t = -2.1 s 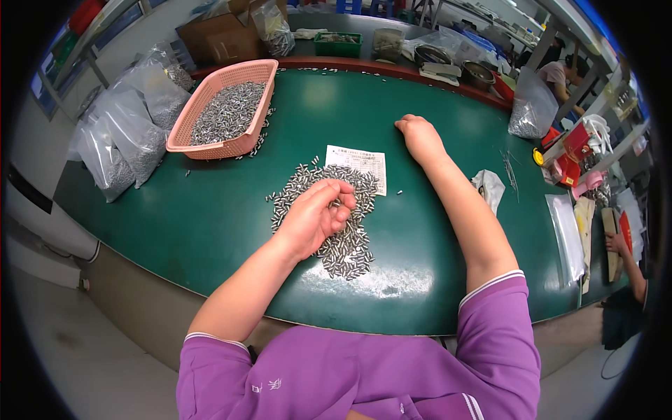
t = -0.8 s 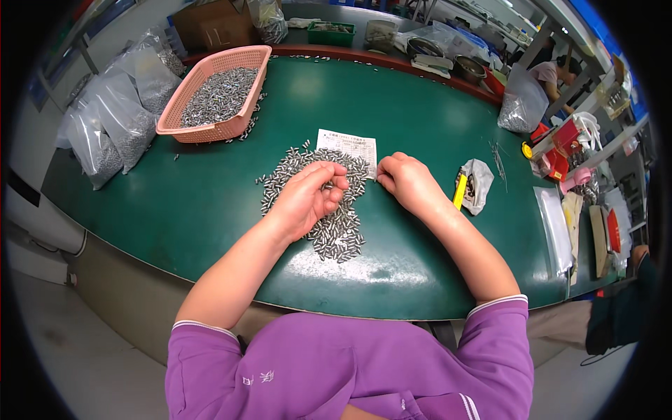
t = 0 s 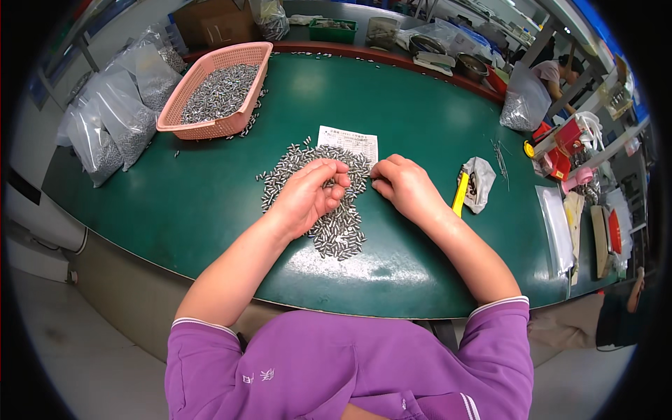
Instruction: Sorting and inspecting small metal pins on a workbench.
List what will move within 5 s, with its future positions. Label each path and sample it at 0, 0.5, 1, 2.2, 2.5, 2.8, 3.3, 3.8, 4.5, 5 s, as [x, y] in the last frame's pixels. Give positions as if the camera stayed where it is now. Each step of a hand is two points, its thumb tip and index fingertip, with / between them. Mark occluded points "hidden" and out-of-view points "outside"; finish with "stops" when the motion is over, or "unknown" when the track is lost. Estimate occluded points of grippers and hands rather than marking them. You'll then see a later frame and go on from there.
handful of small metal pins: [329, 184] [324, 177] [318, 175] [334, 188] [338, 190] [332, 188] [335, 191] stops
left hand: [331, 165]/[344, 168] [325, 159]/[337, 161] [319, 156]/[330, 157] [347, 177]/[353, 180] [342, 174]/[352, 178] [336, 170]/[349, 175] [347, 178]/[350, 178] [342, 174]/[351, 182] [350, 179]/[354, 184] [340, 170]/[352, 181]
right hand: [380, 182]/[378, 176] [367, 180]/[369, 173] [375, 170]/[374, 162] [365, 176]/[365, 170] [380, 176]/[379, 166] [373, 187]/[373, 181] [369, 177]/[371, 170] [369, 195]/[370, 187] [358, 182]/[357, 175] [368, 201]/[368, 193]

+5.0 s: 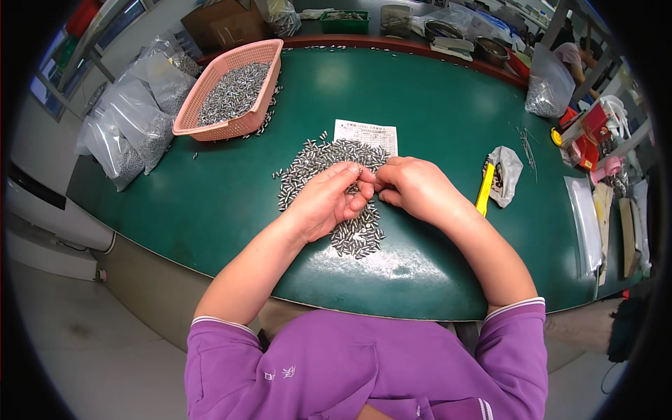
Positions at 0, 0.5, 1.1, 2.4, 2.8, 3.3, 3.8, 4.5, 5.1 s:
handful of small metal pins: [352, 189] hidden hidden [349, 183] [352, 189] [352, 191] [346, 184] [343, 181] [340, 178]
left hand: [355, 165]/[369, 176] [360, 173]/[367, 165] [356, 170]/[366, 162] [351, 163]/[360, 166] [356, 167]/[365, 168] [359, 170]/[367, 175] [346, 163]/[365, 167] [361, 174]/[365, 173] [338, 159]/[352, 164]
right hand: [387, 196]/[387, 188] [390, 169]/[393, 163] [382, 176]/[375, 169] [378, 168]/[368, 148] [378, 169]/[365, 148] [389, 170]/[386, 162] [386, 189]/[385, 181] [379, 166]/[374, 158] [393, 170]/[379, 155]

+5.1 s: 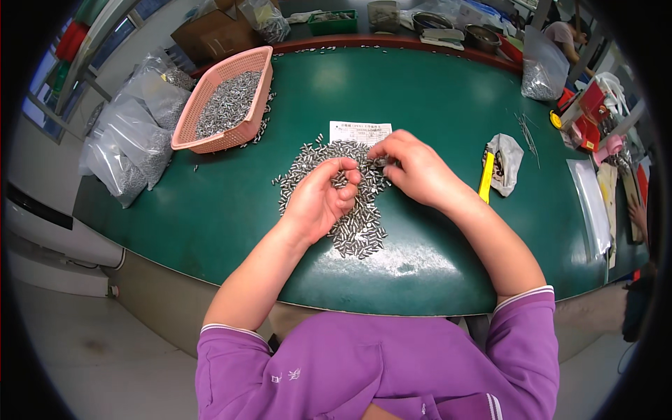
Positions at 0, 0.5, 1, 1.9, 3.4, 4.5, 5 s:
handful of small metal pins: [339, 180] [335, 176] [333, 175] [336, 176] hidden [367, 211] [364, 211]
small metal pin: hidden hidden [396, 199] [396, 199] [386, 214] hidden hidden
left hand: [336, 161]/[350, 164] [331, 156]/[344, 161] [329, 155]/[342, 160] [333, 155]/[346, 160] [385, 206]/[391, 207] [367, 195]/[380, 202] [369, 194]/[378, 196]
right hand: [392, 168]/[377, 153] [398, 181]/[375, 168] [403, 171]/[387, 160] [419, 179]/[410, 169] [393, 208]/[395, 202] [401, 205]/[400, 195] [398, 211]/[400, 202]

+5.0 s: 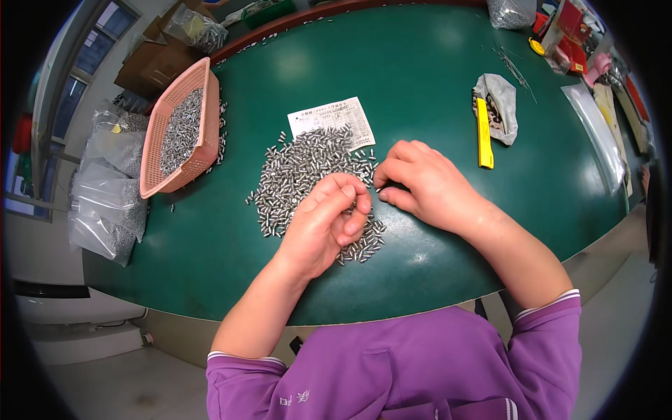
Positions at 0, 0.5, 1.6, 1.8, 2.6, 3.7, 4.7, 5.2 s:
left hand: [349, 187]/[361, 187] [367, 200]/[370, 198] [345, 185]/[361, 194] [344, 186]/[360, 193] [365, 197]/[372, 202] [364, 198]/[371, 195] [366, 198]/[373, 190] [349, 189]/[364, 193]
right hand: [390, 195]/[389, 184] [382, 202]/[382, 190] [389, 225]/[389, 214] [387, 224]/[386, 213] [388, 200]/[384, 190] [381, 202]/[372, 188] [378, 198]/[378, 192] [383, 210]/[379, 198]

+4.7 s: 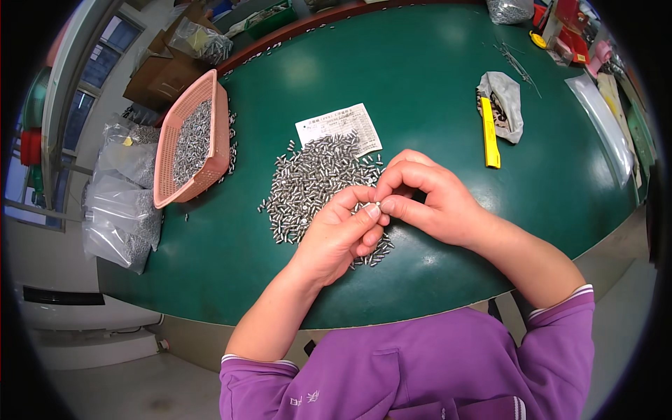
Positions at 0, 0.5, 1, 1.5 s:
handful of small metal pins: [358, 208] [360, 214] [345, 201] [357, 209]
left hand: [374, 203]/[380, 195] [357, 194]/[371, 198] [357, 195]/[365, 191] [375, 207]/[378, 198]

